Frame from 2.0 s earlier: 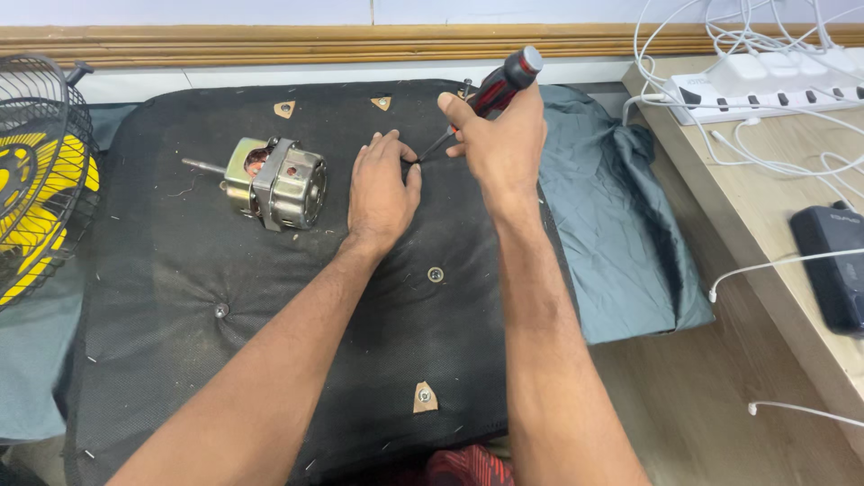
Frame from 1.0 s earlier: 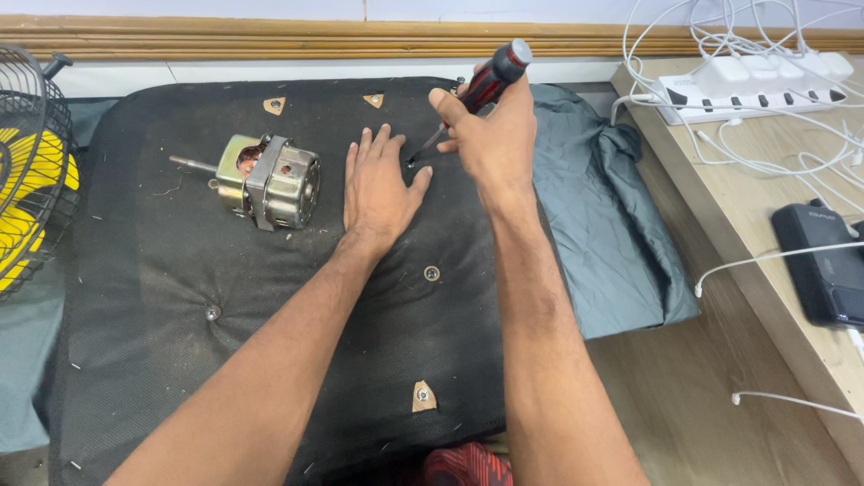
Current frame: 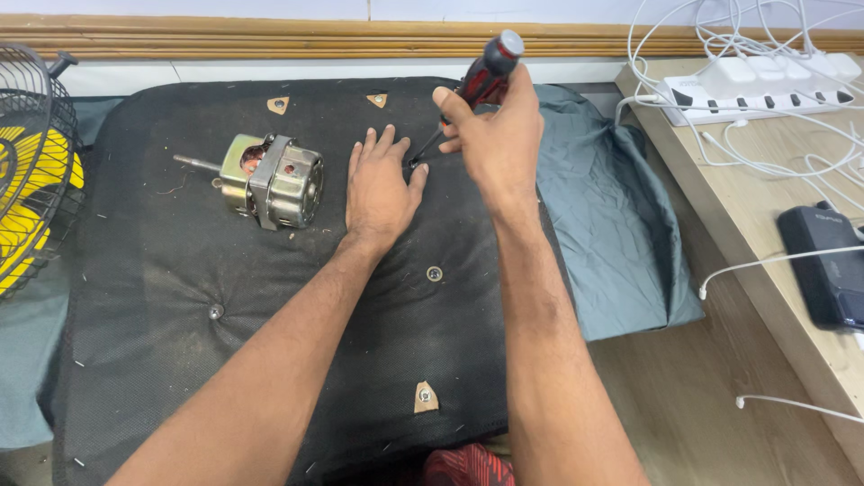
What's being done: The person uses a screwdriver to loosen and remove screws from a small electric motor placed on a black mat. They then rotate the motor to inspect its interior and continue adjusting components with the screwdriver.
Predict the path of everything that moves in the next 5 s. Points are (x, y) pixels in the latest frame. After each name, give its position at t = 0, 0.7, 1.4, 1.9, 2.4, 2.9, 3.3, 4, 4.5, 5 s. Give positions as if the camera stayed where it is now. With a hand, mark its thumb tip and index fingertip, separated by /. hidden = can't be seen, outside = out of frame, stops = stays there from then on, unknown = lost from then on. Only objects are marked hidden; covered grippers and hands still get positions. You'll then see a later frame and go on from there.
right hand: (446, 98)/(479, 82) (448, 103)/(479, 96) (459, 98)/(485, 91) (451, 97)/(486, 74) (450, 99)/(472, 83) (447, 100)/(478, 98) (453, 95)/(484, 82) (445, 84)/(466, 50) (447, 102)/(473, 85) (456, 102)/(485, 83)

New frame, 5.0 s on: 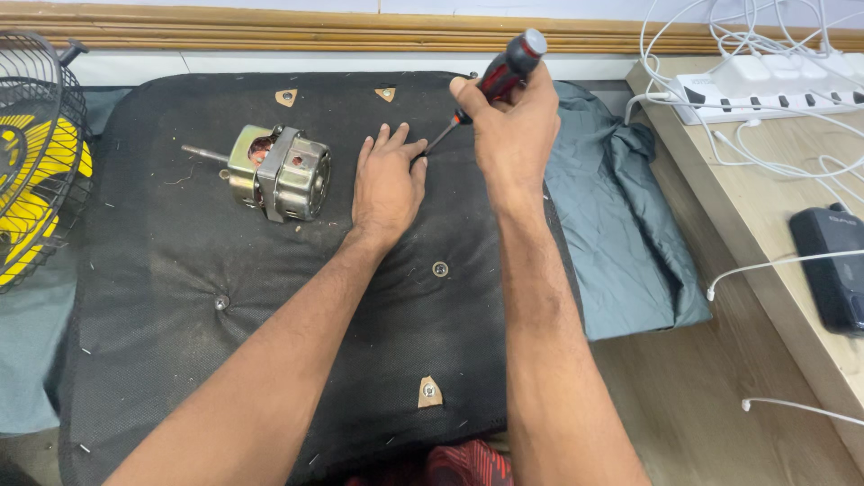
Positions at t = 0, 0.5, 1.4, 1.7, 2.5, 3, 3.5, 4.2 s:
red and black screwdriver: (494, 84) (490, 81) (499, 86) (508, 93) (491, 75) (480, 71) (470, 68) (481, 68)
right hand: (465, 98)/(495, 79) (456, 92)/(489, 45) (457, 95)/(507, 74) (470, 100)/(507, 81) (457, 93)/(493, 60) (453, 91)/(475, 50) (440, 100)/(473, 80) (455, 82)/(481, 36)

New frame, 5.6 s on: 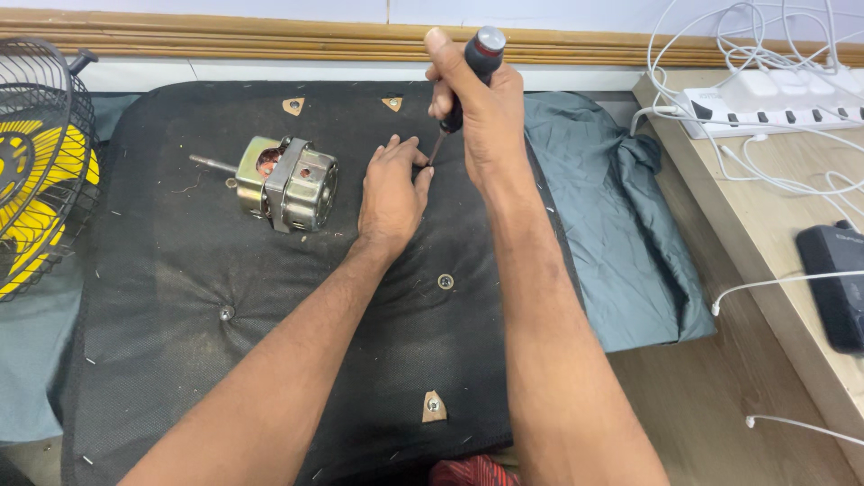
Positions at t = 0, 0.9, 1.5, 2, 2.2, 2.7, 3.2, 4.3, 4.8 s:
red and black screwdriver: (463, 92) (481, 85) (464, 85) (478, 86) (486, 84) (492, 84) (483, 81) stops
right hand: (438, 44)/(437, 75) (453, 95)/(482, 58) (440, 108)/(458, 70) (453, 105)/(470, 60) (456, 104)/(488, 80) (463, 99)/(495, 58) (465, 110)/(492, 88) (459, 102)/(492, 79) (457, 102)/(477, 69)

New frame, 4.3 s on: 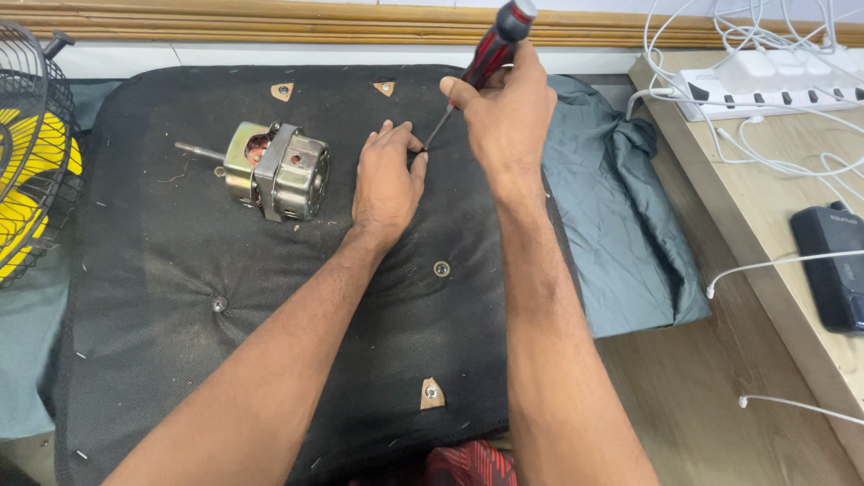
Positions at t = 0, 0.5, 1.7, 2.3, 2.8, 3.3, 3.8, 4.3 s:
red and black screwdriver: (483, 65) (481, 63) (495, 66) (477, 61) (507, 74) (482, 75) (484, 76) (496, 85)
left hand: (420, 157)/(415, 145) (420, 155)/(415, 140) (419, 157)/(413, 147) (416, 157)/(411, 147) (441, 191)/(443, 163) (462, 227)/(463, 223) (457, 264)/(454, 217) (447, 281)/(449, 257)
right hand: (455, 87)/(489, 63) (453, 87)/(473, 52) (454, 73)/(491, 42) (450, 86)/(484, 66) (470, 77)/(508, 51) (455, 93)/(478, 46) (450, 95)/(485, 78) (464, 103)/(486, 80)

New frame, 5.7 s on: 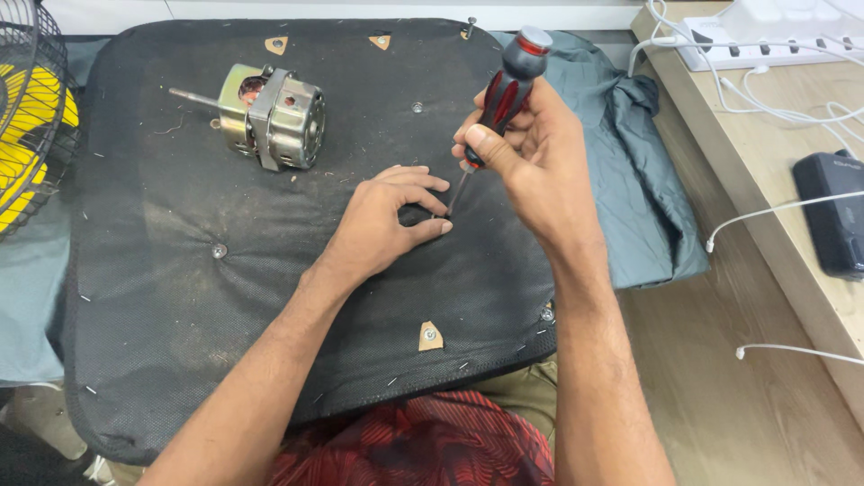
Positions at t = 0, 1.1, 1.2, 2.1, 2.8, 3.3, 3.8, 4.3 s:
red and black screwdriver: (497, 111) (506, 110) (503, 105) (457, 96) (477, 87) (467, 92) (476, 93) (473, 100)
right hand: (472, 129)/(484, 101) (480, 45)/(497, 107) (470, 38)/(488, 100) (413, 81)/(425, 91) (443, 108)/(458, 61) (448, 126)/(451, 71) (443, 119)/(457, 63) (441, 124)/(456, 76)

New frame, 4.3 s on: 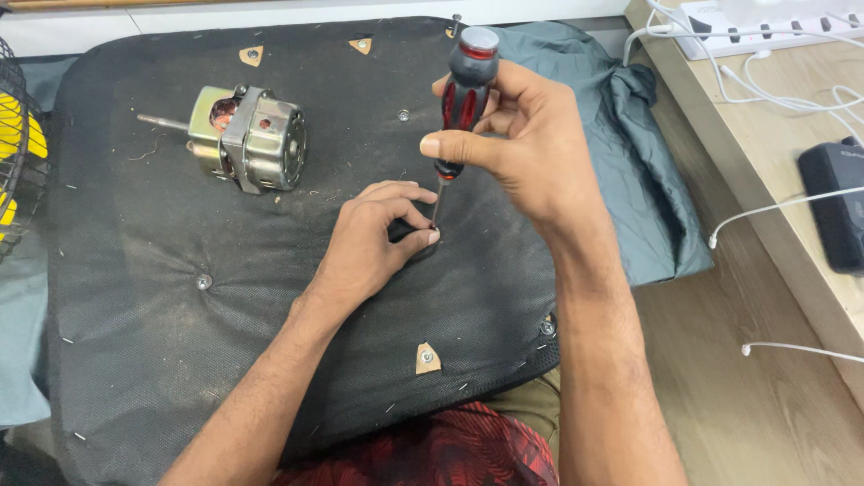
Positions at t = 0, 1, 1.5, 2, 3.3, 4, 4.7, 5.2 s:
right hand: (427, 145)/(440, 91) (446, 129)/(447, 82) (447, 128)/(453, 76) (438, 124)/(442, 86) (425, 127)/(432, 87) (441, 125)/(442, 75) (427, 119)/(438, 80) (431, 126)/(443, 80)

